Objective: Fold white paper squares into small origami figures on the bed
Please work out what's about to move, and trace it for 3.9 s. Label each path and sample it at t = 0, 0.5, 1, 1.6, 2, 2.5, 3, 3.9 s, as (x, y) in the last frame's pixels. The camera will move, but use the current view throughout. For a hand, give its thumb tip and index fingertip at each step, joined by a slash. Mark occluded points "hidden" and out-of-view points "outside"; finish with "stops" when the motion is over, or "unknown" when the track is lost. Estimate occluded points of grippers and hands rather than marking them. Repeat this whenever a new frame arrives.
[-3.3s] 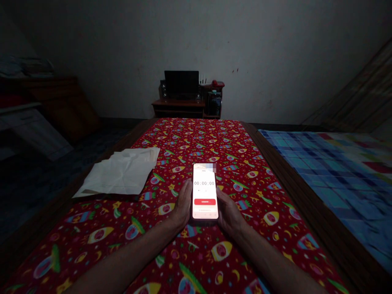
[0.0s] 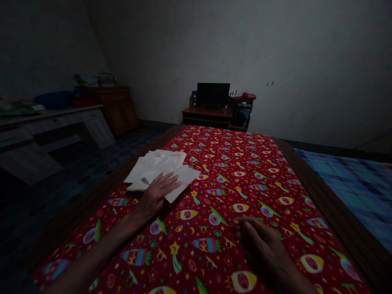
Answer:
white paper sheet: (179, 179) (203, 193) (210, 187) (233, 210) (232, 214) (229, 221) (231, 213) (231, 200)
stack of white paper: (156, 171) (166, 176) (162, 173) (158, 170) stops
left hand: (165, 192)/(182, 184) (186, 206)/(203, 203) (175, 201)/(187, 190) (149, 184)/(160, 174) (196, 229)/(211, 212) (203, 221)/(215, 218) (205, 216)/(214, 216) (211, 198)/(206, 201)
right hand: (246, 221)/(237, 219) (235, 223)/(230, 207) (235, 200)/(229, 193) (258, 231)/(250, 223) (244, 244)/(239, 243) (256, 243)/(242, 232) (252, 233)/(241, 228) (245, 212)/(249, 222)

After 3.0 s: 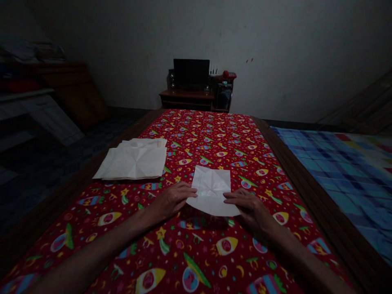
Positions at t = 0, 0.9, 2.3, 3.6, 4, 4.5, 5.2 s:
white paper sheet: (212, 192) (212, 181) (212, 181) (212, 181) (212, 181) (212, 178) (214, 198)
left hand: (189, 199)/(198, 197) (195, 181)/(190, 184) (210, 199)/(218, 187) (208, 208)/(214, 193) (198, 203)/(205, 190) (197, 196)/(203, 186) (201, 210)/(204, 209)
right hand: (233, 205)/(224, 203) (227, 188)/(231, 196) (228, 186)/(231, 195) (222, 214)/(221, 195) (223, 212)/(221, 195) (209, 194)/(208, 193) (228, 214)/(220, 209)

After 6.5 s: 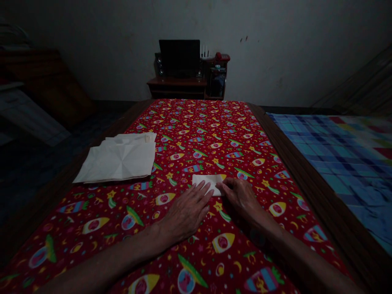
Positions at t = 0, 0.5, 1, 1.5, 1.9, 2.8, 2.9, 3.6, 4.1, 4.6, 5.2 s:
white paper sheet: (207, 185) (207, 184) (207, 184) (208, 185) (207, 183) (207, 185) (208, 185) (209, 188) (210, 193) (211, 193) (212, 188)
left hand: (207, 209)/(215, 193) (207, 208)/(215, 192) (207, 209)/(215, 194) (198, 209)/(206, 195) (202, 210)/(208, 195) (197, 210)/(204, 197) (195, 210)/(202, 196) (195, 200)/(204, 185) (200, 212)/(206, 207) (197, 213)/(201, 212) (201, 199)/(196, 203)
right hand: (220, 184)/(224, 194) (220, 183)/(223, 191) (223, 184)/(224, 186) (224, 221)/(218, 198) (214, 218)/(208, 197) (229, 213)/(220, 200) (231, 206)/(223, 196) (225, 199)/(219, 197) (228, 213)/(218, 206) (224, 212)/(219, 210) (221, 208)/(222, 211)

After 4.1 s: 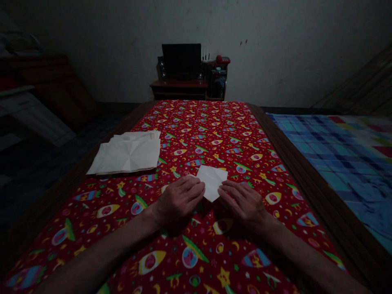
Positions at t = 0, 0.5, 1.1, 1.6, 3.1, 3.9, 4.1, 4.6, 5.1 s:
left hand: (202, 196)/(207, 193) (199, 201)/(202, 201) (202, 189)/(198, 193) (202, 188)/(198, 191) (207, 200)/(214, 192) (206, 211)/(212, 192) (213, 212)/(219, 194) (192, 203)/(201, 190) (205, 204)/(216, 194)
right hand: (226, 199)/(218, 194) (224, 200)/(219, 199) (221, 197)/(222, 201) (220, 194)/(222, 197) (222, 203)/(217, 197) (223, 203)/(220, 201) (224, 203)/(220, 201) (223, 202)/(220, 200) (228, 179)/(228, 175)

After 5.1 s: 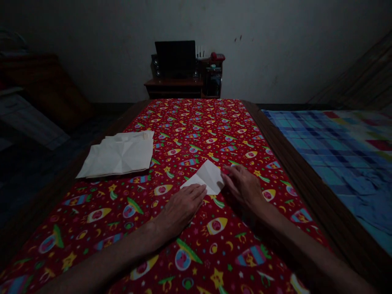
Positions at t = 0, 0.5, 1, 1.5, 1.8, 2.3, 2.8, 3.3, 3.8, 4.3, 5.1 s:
white paper sheet: (206, 179) (211, 181) (212, 187) (210, 187) (207, 185) (206, 184) (206, 184) (211, 185) stops
left hand: (199, 204)/(210, 193) (197, 197)/(208, 191) (193, 202)/(208, 196) (187, 210)/(207, 197) (185, 212)/(206, 199) (189, 210)/(208, 199) (191, 213)/(210, 202) (192, 214)/(210, 200) (191, 213)/(210, 201) (191, 214)/(210, 202) (189, 212)/(208, 206)
right hand: (223, 178)/(222, 174) (225, 181)/(223, 174) (223, 218)/(214, 201) (221, 211)/(214, 207) (214, 191)/(216, 195) (211, 187)/(215, 190) (211, 184)/(216, 188) (217, 218)/(211, 202) (216, 210)/(212, 200) (231, 205)/(227, 194) (224, 203)/(220, 192)

